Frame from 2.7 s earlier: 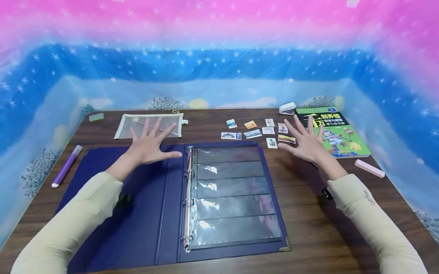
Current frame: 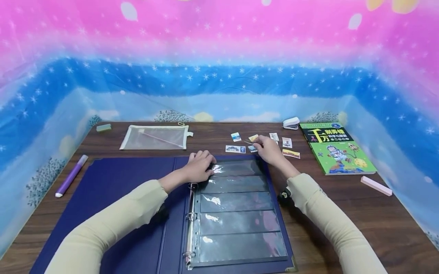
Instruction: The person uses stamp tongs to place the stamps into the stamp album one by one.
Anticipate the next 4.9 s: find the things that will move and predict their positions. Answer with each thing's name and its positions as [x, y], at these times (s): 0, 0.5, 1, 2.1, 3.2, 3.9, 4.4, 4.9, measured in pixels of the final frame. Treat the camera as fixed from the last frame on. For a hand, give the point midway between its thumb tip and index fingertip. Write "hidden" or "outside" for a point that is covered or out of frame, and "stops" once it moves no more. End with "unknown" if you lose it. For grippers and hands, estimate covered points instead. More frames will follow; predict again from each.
metal stamp tongs: [252, 144] [251, 147] [250, 149] [249, 150] [247, 148] [239, 149] stops
wide white and dark blue stamp: [235, 149] [235, 149] [234, 150] [233, 149] [232, 148] [224, 153] stops
right hand: [248, 143] [248, 148] [246, 149] [248, 149] [245, 147] [237, 146] stops

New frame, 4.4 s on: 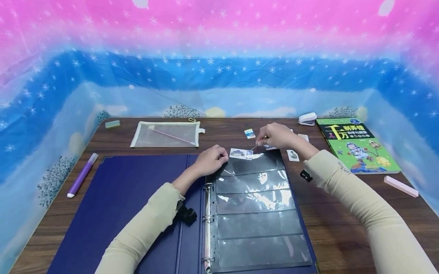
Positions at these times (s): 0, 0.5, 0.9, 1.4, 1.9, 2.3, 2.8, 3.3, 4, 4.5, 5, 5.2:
metal stamp tongs: [254, 148] [254, 148] [251, 153] [241, 156] [240, 155] [249, 147] [259, 129] [256, 131] [254, 140] [254, 151] [255, 157] [255, 157]
wide white and dark blue stamp: [241, 154] [240, 155] [239, 162] [231, 165] stops
small blue and white stamp: [250, 133] [250, 133] [250, 133] [250, 133] [250, 133] [250, 133] [250, 133] [249, 135] [244, 144] [245, 154] [247, 164] [247, 165]
right hand: [251, 144] [250, 146] [247, 150] [237, 153] [235, 153] [246, 144] [257, 129] [253, 130] [251, 140] [251, 149] [252, 154] [251, 154]

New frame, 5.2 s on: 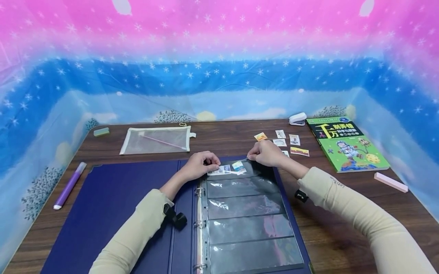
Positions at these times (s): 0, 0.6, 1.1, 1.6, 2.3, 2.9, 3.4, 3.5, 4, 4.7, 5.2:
metal stamp tongs: [246, 159] [245, 159] [246, 161] [248, 162] [259, 141] [274, 138] [275, 142] [275, 142] [275, 142] [267, 151] [270, 158]
wide pale blue landscape stamp: [263, 146] [263, 146] [263, 146] [263, 146] [263, 146] [263, 146] [263, 146] [264, 147] [262, 147] [254, 156] [257, 164]
right hand: [243, 156] [242, 156] [243, 158] [244, 158] [256, 141] [271, 138] [271, 141] [271, 141] [271, 142] [264, 149] [266, 155]

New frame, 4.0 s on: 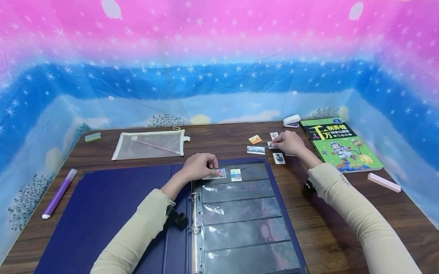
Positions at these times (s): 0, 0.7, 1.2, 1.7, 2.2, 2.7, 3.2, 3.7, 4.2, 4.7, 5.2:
metal stamp tongs: [270, 145] [262, 154] [265, 160] [263, 160] [263, 161] [261, 151] [266, 138] [263, 137] [263, 137] [256, 136] [245, 151]
wide pale blue landscape stamp: [256, 150] [248, 159] [252, 167] [253, 168] [253, 171] stops
orange and yellow stamp: [254, 139] [254, 139] [254, 139] [254, 139] [254, 139] [254, 139] [254, 139] [254, 141] [253, 139] [244, 140] [233, 156]
left hand: [215, 170] [215, 170] [215, 170] [215, 170] [215, 170] [214, 169] [215, 170] [215, 171] [215, 171] [216, 183] [215, 183]
right hand: [265, 144] [258, 152] [261, 158] [259, 157] [259, 158] [260, 149] [262, 137] [259, 137] [260, 137] [253, 137] [243, 151]

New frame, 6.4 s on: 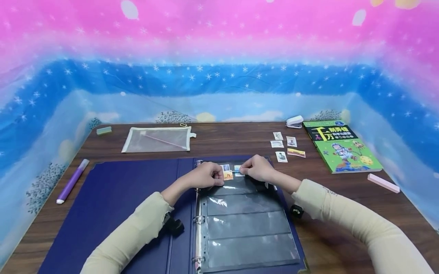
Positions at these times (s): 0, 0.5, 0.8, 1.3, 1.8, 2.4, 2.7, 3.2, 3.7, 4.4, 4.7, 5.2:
metal stamp tongs: [238, 171] [232, 176] [231, 178] [229, 180] [229, 178] [256, 149] [278, 144] [291, 151] [292, 153] [278, 148] [254, 148] [239, 166]
orange and yellow stamp: [227, 175] [222, 181] [220, 184] [217, 187] stops
white stamp with dark green figure: [281, 157] [281, 157] [281, 157] [281, 157] [281, 157] [281, 157] [281, 157] [281, 157] [281, 157] [268, 153] [243, 153] [230, 173]
right hand: [235, 169] [230, 172] [230, 175] [227, 177] [227, 174] [254, 149] [274, 144] [285, 151] [287, 153] [274, 147] [251, 149] [237, 166]

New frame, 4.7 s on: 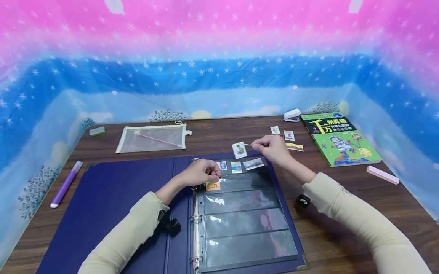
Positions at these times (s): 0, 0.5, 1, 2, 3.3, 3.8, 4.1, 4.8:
metal stamp tongs: [250, 145] [235, 163] [237, 173] [236, 175] [263, 140] [284, 131] [285, 135] [284, 136]
white stamp with dark green figure: [239, 150] [226, 170] [227, 180] [228, 183] stops
right hand: [247, 146] [233, 163] [235, 170] [235, 171] [261, 140] [280, 131] [280, 135] [279, 136]

